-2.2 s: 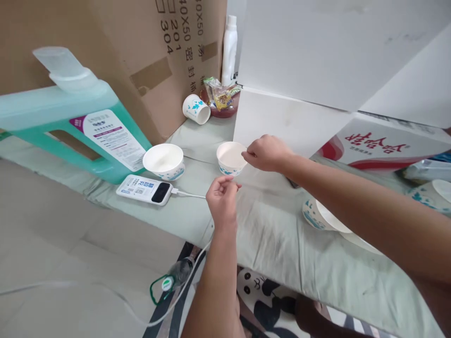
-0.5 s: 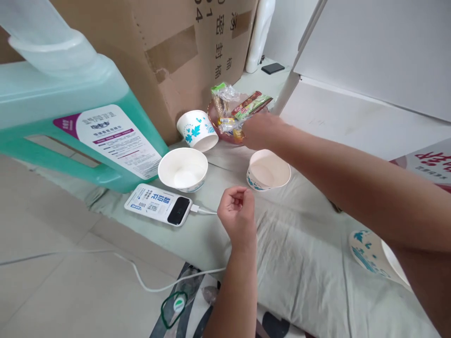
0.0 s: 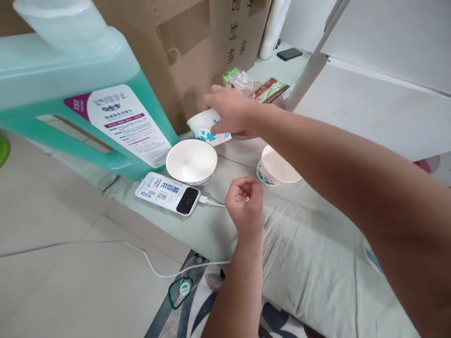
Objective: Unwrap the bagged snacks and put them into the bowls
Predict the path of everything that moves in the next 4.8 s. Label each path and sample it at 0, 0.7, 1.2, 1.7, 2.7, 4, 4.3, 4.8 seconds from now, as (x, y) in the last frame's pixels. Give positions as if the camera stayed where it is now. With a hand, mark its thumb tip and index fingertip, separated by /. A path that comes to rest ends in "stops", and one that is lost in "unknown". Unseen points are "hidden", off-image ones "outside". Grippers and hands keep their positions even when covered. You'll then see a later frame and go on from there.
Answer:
white paper cup with blue leaf print: (209, 128) (231, 130) (315, 169) (360, 289) (350, 255) (370, 261) stops
green and brown snack packets: hidden hidden (315, 157) (361, 284) outside outside outside outside
clear plastic wrap: hidden hidden (324, 150) (358, 279) outside outside outside outside
left hand: (259, 182)/(256, 183) (253, 184)/(249, 187) (246, 187)/(241, 190) (367, 231)/(359, 233) (346, 247)/(355, 228) outside outside outside
right hand: (214, 130)/(203, 115) (238, 118)/(235, 121) (313, 212)/(303, 224) outside/(369, 337) outside outside outside outside

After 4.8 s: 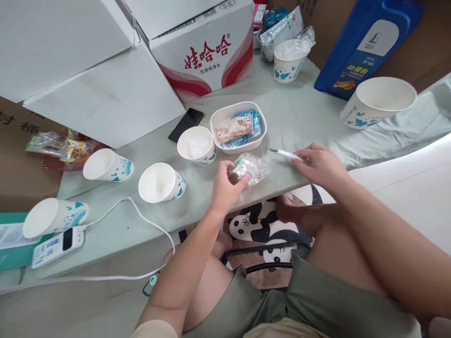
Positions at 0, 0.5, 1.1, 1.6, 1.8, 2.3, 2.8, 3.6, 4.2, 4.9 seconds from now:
green and brown snack packets: (241, 170) (242, 171) (247, 171) (248, 173) (244, 173) (242, 176) (239, 175) (236, 172) (254, 157) (234, 136)
clear plastic wrap: (249, 169) (240, 170) (245, 168) (239, 173) (236, 172) (257, 177) (245, 200) (246, 201) (252, 194) (255, 186)
left hand: (248, 175)/(234, 169) (229, 163)/(229, 166) (216, 172)/(216, 178) (211, 167)/(212, 168) (204, 168)/(204, 164) (221, 201)/(226, 203) (224, 185)/(225, 186) (225, 207)/(231, 177) (226, 210)/(235, 179) (223, 207)/(234, 179)
right hand: (293, 158)/(290, 162) (250, 181)/(245, 160) (296, 157)/(293, 156) (275, 157)/(268, 154) (296, 154)/(292, 154) (295, 151)/(290, 152) (245, 189)/(230, 168) (240, 179)/(232, 163) (253, 164)/(246, 147) (267, 162)/(274, 140)

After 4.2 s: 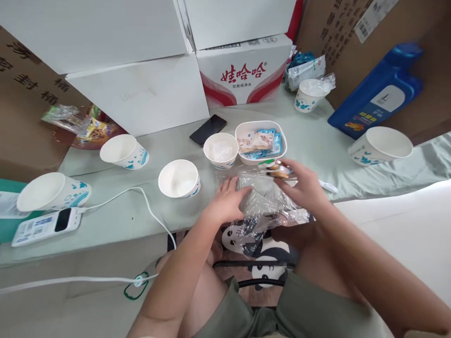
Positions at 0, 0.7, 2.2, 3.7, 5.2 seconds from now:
green and brown snack packets: (277, 170) (259, 148) stops
clear plastic wrap: (264, 205) (268, 197) (270, 187) (278, 189) (270, 180)
left hand: (239, 216)/(250, 188) (236, 212)/(249, 187) (242, 166)/(241, 166) (222, 161)/(223, 169) (267, 177)/(265, 174)
right hand: (276, 177)/(272, 160) (288, 177)/(296, 159) (309, 173)/(306, 173) (332, 171)/(334, 175) (279, 176)/(277, 174)

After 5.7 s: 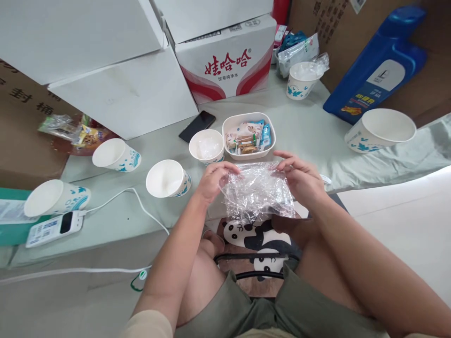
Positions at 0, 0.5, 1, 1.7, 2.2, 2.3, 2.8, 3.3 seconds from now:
clear plastic wrap: (257, 191) (254, 179) (255, 182) (247, 185) (233, 141) (202, 142) (203, 144) (203, 146)
white craft knife: (324, 178) (324, 178) (324, 178) (324, 178) (324, 178) (320, 176) (300, 166) (284, 158)
left hand: (231, 167)/(237, 173) (241, 181)/(240, 163) (231, 170)/(228, 171) (242, 189)/(244, 177) (209, 165)/(206, 160) (199, 163)/(198, 166) (199, 167)/(201, 180) (216, 165)/(212, 155)
right hand: (281, 172)/(281, 173) (267, 170)/(273, 168) (274, 172)/(270, 171) (249, 190)/(249, 193) (235, 154)/(235, 148) (220, 145)/(212, 142) (196, 156)/(199, 159) (282, 141)/(285, 139)

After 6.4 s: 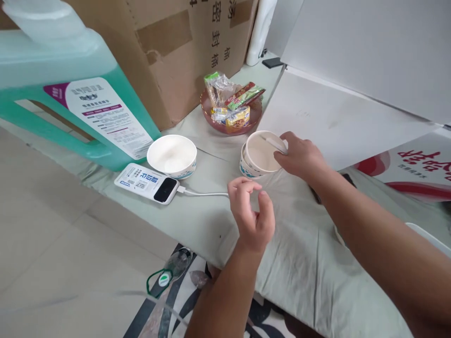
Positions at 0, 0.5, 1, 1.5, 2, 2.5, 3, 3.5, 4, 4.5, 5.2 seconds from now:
white craft knife: (275, 143) (229, 114) (283, 99) outside outside outside outside outside outside stops
blue and yellow snack packets: (237, 116) (234, 120) (262, 106) (431, 303) (424, 313) (404, 292) (409, 281) (411, 305) (405, 303) (409, 307) (430, 330)
clear plastic wrap: hidden (233, 119) (265, 97) (444, 306) (437, 326) (418, 301) (430, 295) (428, 317) (428, 321) (423, 312) (433, 334)
left hand: (260, 192)/(264, 193) (245, 189)/(247, 189) (252, 189)/(254, 192) outside/(420, 274) outside/(417, 292) (430, 308)/(401, 271) (442, 302)/(405, 256) (430, 311)/(412, 294) (395, 288)/(390, 286) (384, 270)/(381, 269) (423, 291)/(398, 284)
right hand: (278, 152)/(281, 140) (247, 125)/(235, 115) (274, 124)/(272, 107) outside outside outside outside outside outside outside outside

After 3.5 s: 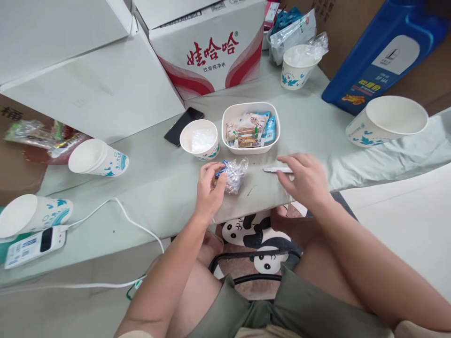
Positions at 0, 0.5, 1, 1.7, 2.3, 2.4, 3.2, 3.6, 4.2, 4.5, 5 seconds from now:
blue and yellow snack packets: (230, 176) (233, 176) (235, 176) (229, 183) (221, 185) (222, 187) (227, 189) (305, 134) (247, 120) stops
clear plastic wrap: (235, 175) (245, 175) (238, 173) (226, 186) (205, 180) (205, 180) (197, 179) (199, 176) (203, 188) (213, 195) (228, 186)
left hand: (225, 172)/(226, 168) (216, 174)/(217, 174) (194, 172)/(191, 173) (198, 169)/(197, 174) (176, 150)/(181, 162) (173, 149)/(178, 163) (159, 147)/(161, 163) (155, 147)/(157, 163) (165, 154)/(170, 167) (172, 163)/(177, 173) (198, 164)/(186, 164)
right hand: (277, 171)/(272, 161) (270, 176)/(262, 180) (281, 172)/(273, 176) (263, 167)/(259, 169) (233, 193)/(211, 174) (233, 196)/(213, 176) (229, 197)/(224, 184) (290, 152)/(296, 130) (262, 140)/(263, 128) (242, 183)/(233, 177) (267, 153)/(268, 142)

